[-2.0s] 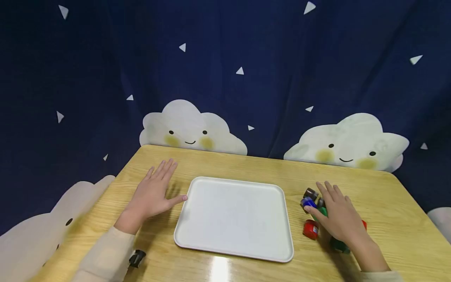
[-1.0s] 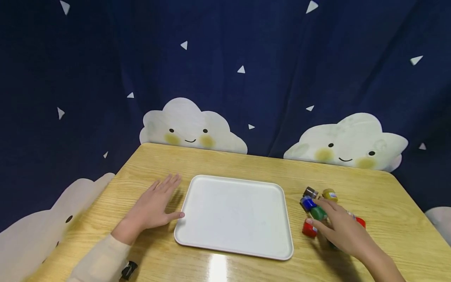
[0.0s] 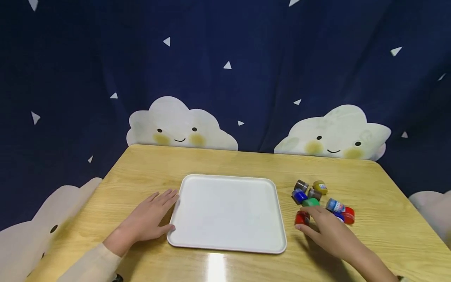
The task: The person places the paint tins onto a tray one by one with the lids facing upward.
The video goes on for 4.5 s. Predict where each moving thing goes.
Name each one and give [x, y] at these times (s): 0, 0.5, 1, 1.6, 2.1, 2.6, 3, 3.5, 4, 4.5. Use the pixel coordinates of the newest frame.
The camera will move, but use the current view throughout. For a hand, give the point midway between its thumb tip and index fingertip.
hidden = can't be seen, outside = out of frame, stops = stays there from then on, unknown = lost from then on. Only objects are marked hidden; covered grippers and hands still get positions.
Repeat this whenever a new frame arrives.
red paint tin: [302, 219] [302, 219] [298, 217] [297, 217] [297, 217] [297, 216] [298, 216] [296, 208] [288, 201] [272, 198]
right hand: [298, 217] [300, 218] [295, 215] [292, 218] [291, 220] [292, 219] [293, 220] [293, 212] [286, 204] [271, 200]

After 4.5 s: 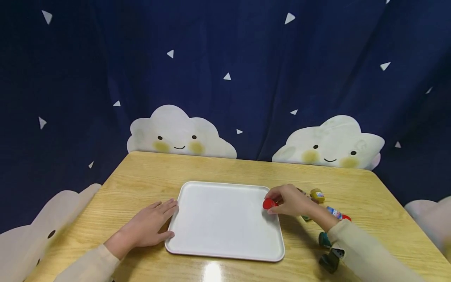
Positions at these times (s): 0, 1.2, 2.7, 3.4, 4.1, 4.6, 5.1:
red paint tin: [269, 204] [237, 200] [205, 195] [200, 195] stops
right hand: [269, 206] [238, 202] [205, 198] [200, 197] [205, 196] [227, 193] [249, 192]

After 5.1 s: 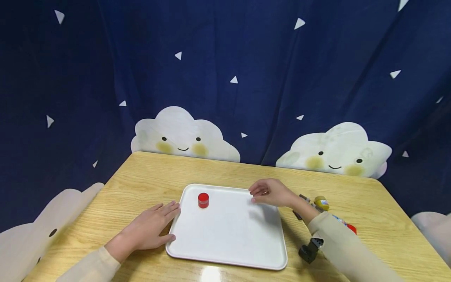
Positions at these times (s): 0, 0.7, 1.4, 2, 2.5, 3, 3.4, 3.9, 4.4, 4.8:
blue paint tin: [301, 211] [301, 211] [301, 211] [298, 212] [293, 214] [293, 214] [291, 214] [292, 214] [290, 216] [285, 213]
right hand: [253, 196] [279, 200] [298, 205] [296, 207] [292, 210] [291, 211] [290, 213] [289, 215] [290, 217] [283, 214]

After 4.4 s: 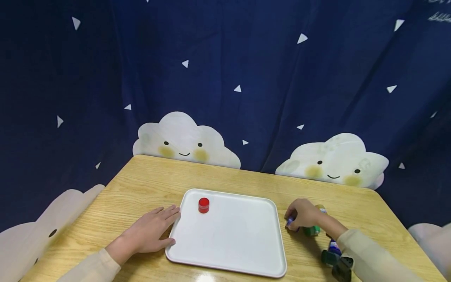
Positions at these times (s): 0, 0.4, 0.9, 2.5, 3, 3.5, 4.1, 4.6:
blue paint tin: [290, 222] [285, 220] [273, 219] [227, 207] [219, 207] stops
right hand: [289, 224] [283, 220] [271, 217] [227, 206] [219, 206] [219, 206] [222, 204] [256, 207]

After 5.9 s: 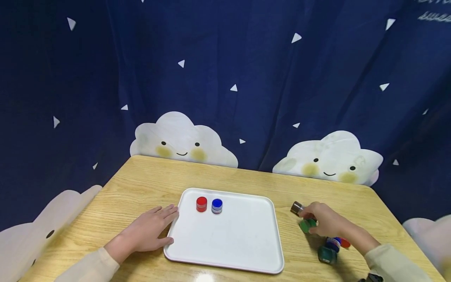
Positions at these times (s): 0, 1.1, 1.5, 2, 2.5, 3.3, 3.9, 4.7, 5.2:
light green paint tin: [307, 226] [309, 233] [302, 228] [288, 223] [275, 218] [253, 210] [240, 206] [231, 208] [232, 208]
right hand: [305, 225] [308, 236] [301, 232] [288, 226] [276, 219] [254, 213] [240, 207] [233, 208] [240, 206]

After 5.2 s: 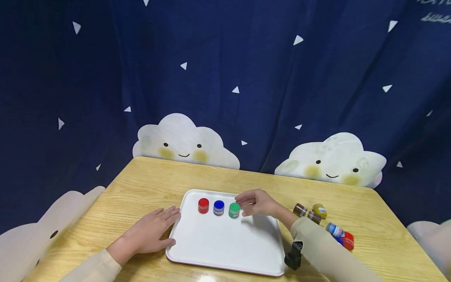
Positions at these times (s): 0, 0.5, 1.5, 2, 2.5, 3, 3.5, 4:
dark teal paint tin: [330, 258] [330, 258] [330, 258] [329, 257] [326, 265] [326, 268] [325, 267] [320, 267]
right hand: [242, 207] [272, 210] [323, 246] [328, 255] [322, 265] [321, 268] [323, 266] [320, 265]

